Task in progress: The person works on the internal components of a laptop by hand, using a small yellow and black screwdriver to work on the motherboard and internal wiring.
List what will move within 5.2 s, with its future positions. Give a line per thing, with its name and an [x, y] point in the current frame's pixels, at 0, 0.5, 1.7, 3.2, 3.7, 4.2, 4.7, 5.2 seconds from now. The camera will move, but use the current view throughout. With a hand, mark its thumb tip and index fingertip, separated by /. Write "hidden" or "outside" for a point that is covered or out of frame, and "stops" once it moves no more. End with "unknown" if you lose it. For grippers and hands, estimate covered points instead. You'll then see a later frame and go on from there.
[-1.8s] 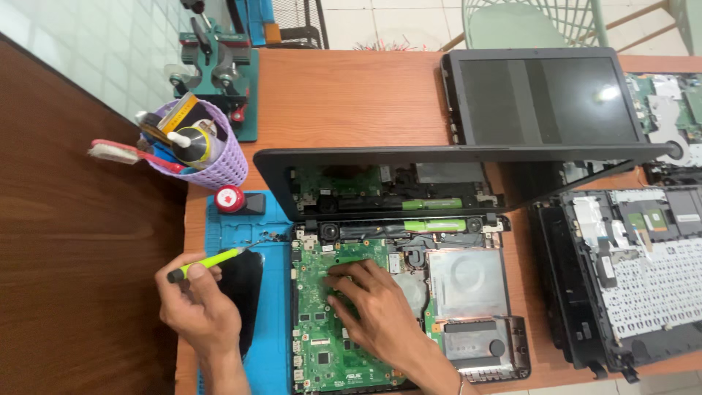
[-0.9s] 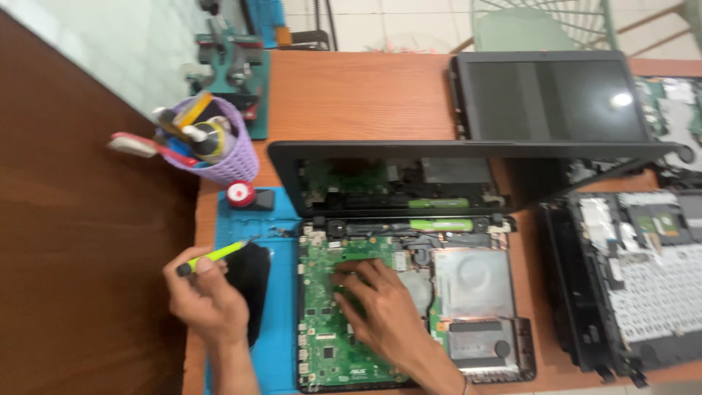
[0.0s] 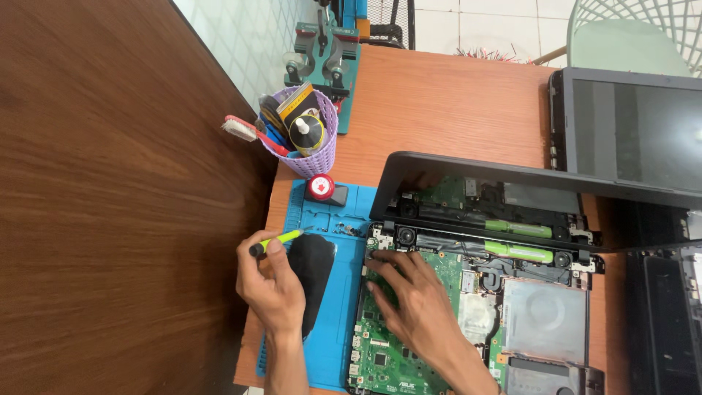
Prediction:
yellow and black screwdriver: [280, 240] [280, 239] [379, 311] [459, 313] [467, 306] [474, 291] [479, 288] [503, 297]
left hand: [274, 240]/[273, 234] [274, 239]/[274, 235] [363, 301]/[365, 298] [457, 305]/[447, 299] [471, 299]/[457, 292] [484, 287]/[471, 281] [490, 286]/[479, 280] [517, 302]/[501, 290]
right hand: [375, 287]/[371, 266] [375, 287]/[372, 265] [432, 326]/[434, 317] [478, 329]/[484, 320] [479, 331]/[487, 306] [495, 313]/[491, 289] [500, 314]/[494, 289] [502, 316]/[494, 286]

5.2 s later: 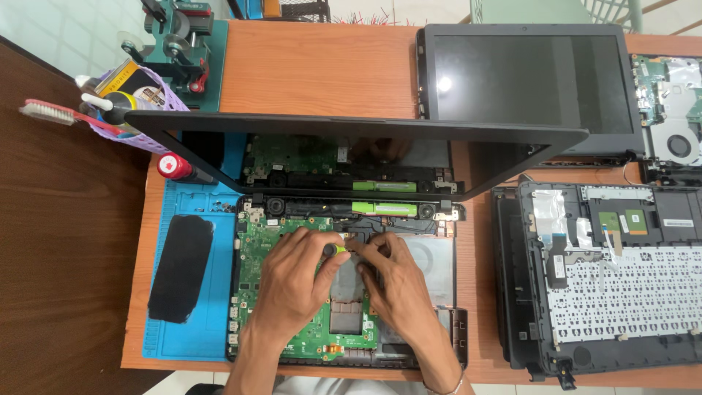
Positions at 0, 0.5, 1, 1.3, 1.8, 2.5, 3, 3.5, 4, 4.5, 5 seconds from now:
yellow and black screwdriver: [336, 250] [339, 256] hidden hidden hidden hidden hidden hidden hidden hidden [269, 269]
left hand: [348, 253]/[335, 244] [343, 265]/[336, 255] [322, 262]/[337, 233] [321, 265]/[331, 244] [331, 274]/[342, 256] [341, 273]/[349, 252] [333, 279]/[346, 254] [326, 273]/[339, 250] [314, 271]/[331, 242] [308, 270]/[322, 250] [272, 275]/[261, 272]
right hand: [361, 271]/[349, 243] [363, 271]/[354, 242] [366, 272]/[355, 244] [370, 273]/[356, 245] [369, 272]/[360, 254] [370, 271]/[360, 246] [370, 271]/[363, 255] [370, 271]/[361, 252] [368, 271]/[354, 239] [365, 271]/[354, 240] [337, 271]/[338, 243]

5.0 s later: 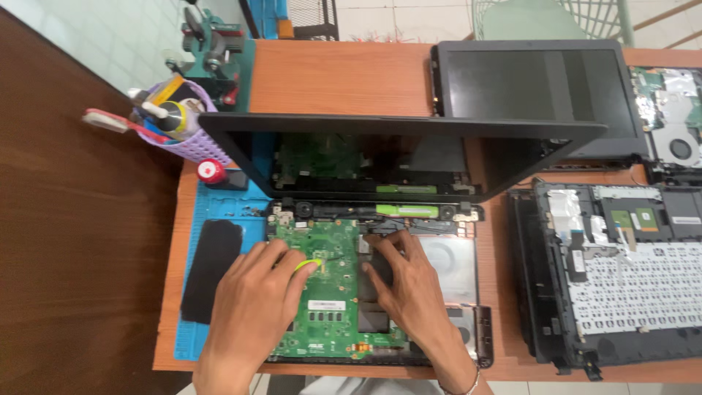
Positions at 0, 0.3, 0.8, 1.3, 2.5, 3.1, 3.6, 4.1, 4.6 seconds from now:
yellow and black screwdriver: [308, 263] [226, 266] [180, 246] [185, 246] [185, 236] [204, 239] [200, 238] [202, 239] [196, 242]
left hand: [312, 269]/[300, 267] [222, 272]/[217, 266] [171, 257]/[171, 245] [177, 255]/[177, 245] [190, 231]/[179, 228] [210, 236]/[202, 230] [206, 236]/[197, 231] [205, 236]/[200, 231] [195, 239]/[191, 234]
right hand: [368, 267]/[369, 240] [305, 273]/[303, 249] [233, 259]/[228, 226] [235, 250]/[230, 213] [247, 245]/[251, 214] [253, 244]/[257, 221] [252, 243]/[256, 216] [252, 241]/[253, 216] [244, 232]/[245, 209]

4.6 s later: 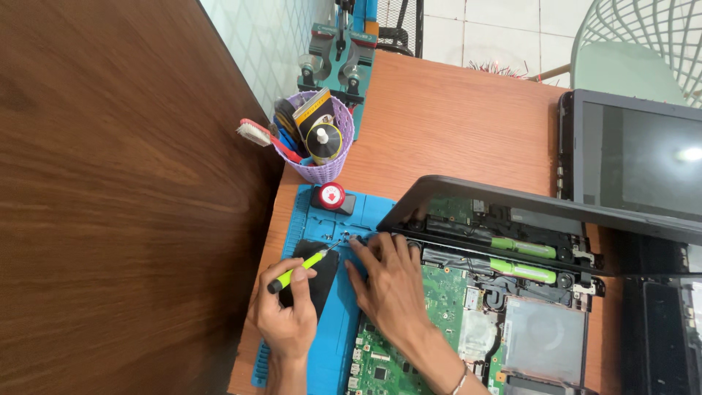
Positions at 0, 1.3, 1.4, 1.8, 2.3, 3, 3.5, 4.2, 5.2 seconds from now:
yellow and black screwdriver: [301, 270] [299, 277] [301, 280] [330, 303] [404, 328] [496, 336] [487, 328] [488, 322] [504, 326]
left hand: [300, 267]/[296, 259] [290, 275]/[292, 267] [292, 278]/[296, 270] [321, 303]/[326, 294] [395, 324]/[399, 315] [507, 332]/[497, 324] [500, 324]/[487, 321] [504, 320]/[487, 317] [520, 327]/[507, 323]
right hand: [350, 267]/[354, 241] [356, 255]/[357, 242] [361, 263]/[361, 245] [396, 288]/[397, 274] [467, 321]/[466, 303] [509, 334]/[515, 309] [507, 338]/[501, 313] [515, 341]/[495, 312] [517, 338]/[496, 308]

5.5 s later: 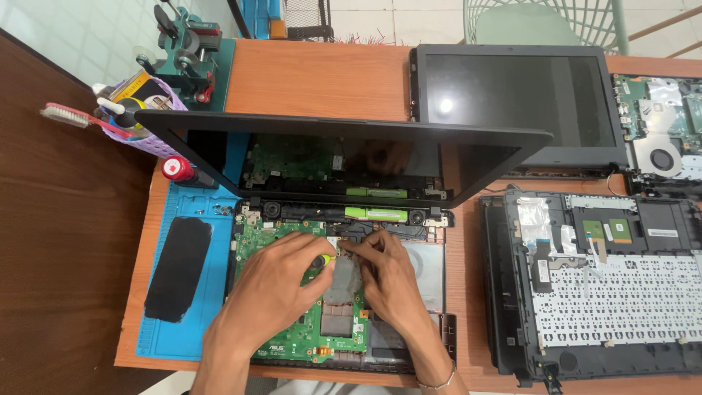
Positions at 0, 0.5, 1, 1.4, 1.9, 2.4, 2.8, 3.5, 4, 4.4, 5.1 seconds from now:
yellow and black screwdriver: [324, 261] [323, 258] [322, 255] [321, 253] [320, 250] [300, 252] [279, 260] [197, 273] [201, 273] [228, 263] [256, 254]
left hand: [331, 267]/[326, 257] [301, 259]/[316, 231] [313, 275]/[328, 248] [304, 277]/[321, 249] [300, 275]/[320, 246] [289, 279]/[303, 259] [289, 267]/[279, 263] [207, 272]/[200, 271] [208, 274]/[202, 271] [240, 271]/[234, 260] [265, 259]/[258, 251]
right hand: [366, 268]/[344, 244] [369, 270]/[346, 245] [367, 269]/[347, 244] [366, 265]/[345, 245] [366, 267]/[347, 246] [363, 266]/[348, 247] [329, 272]/[331, 253] [272, 269]/[271, 259] [269, 273]/[268, 264] [307, 271]/[316, 251] [340, 271]/[339, 252]

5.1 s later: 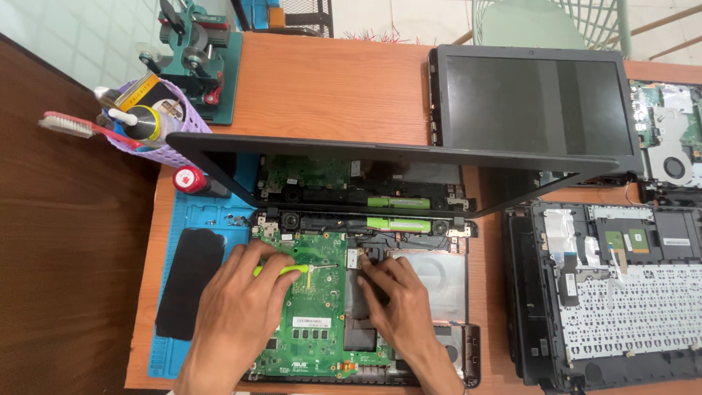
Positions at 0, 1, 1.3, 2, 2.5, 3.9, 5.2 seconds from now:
yellow and black screwdriver: [285, 270] [328, 248] [337, 247] hidden hidden hidden [288, 263]
left hand: [294, 275]/[287, 266] [323, 262]/[332, 246] [327, 267]/[340, 241] [329, 266]/[345, 242] [348, 266]/[361, 236] [337, 275]/[358, 240] [297, 271]/[292, 261]
right hand: [365, 281]/[363, 262] [363, 298]/[363, 262] [365, 300]/[363, 261] [368, 304]/[366, 258] [369, 304]/[366, 261] [367, 302]/[363, 267] [367, 291]/[364, 253]

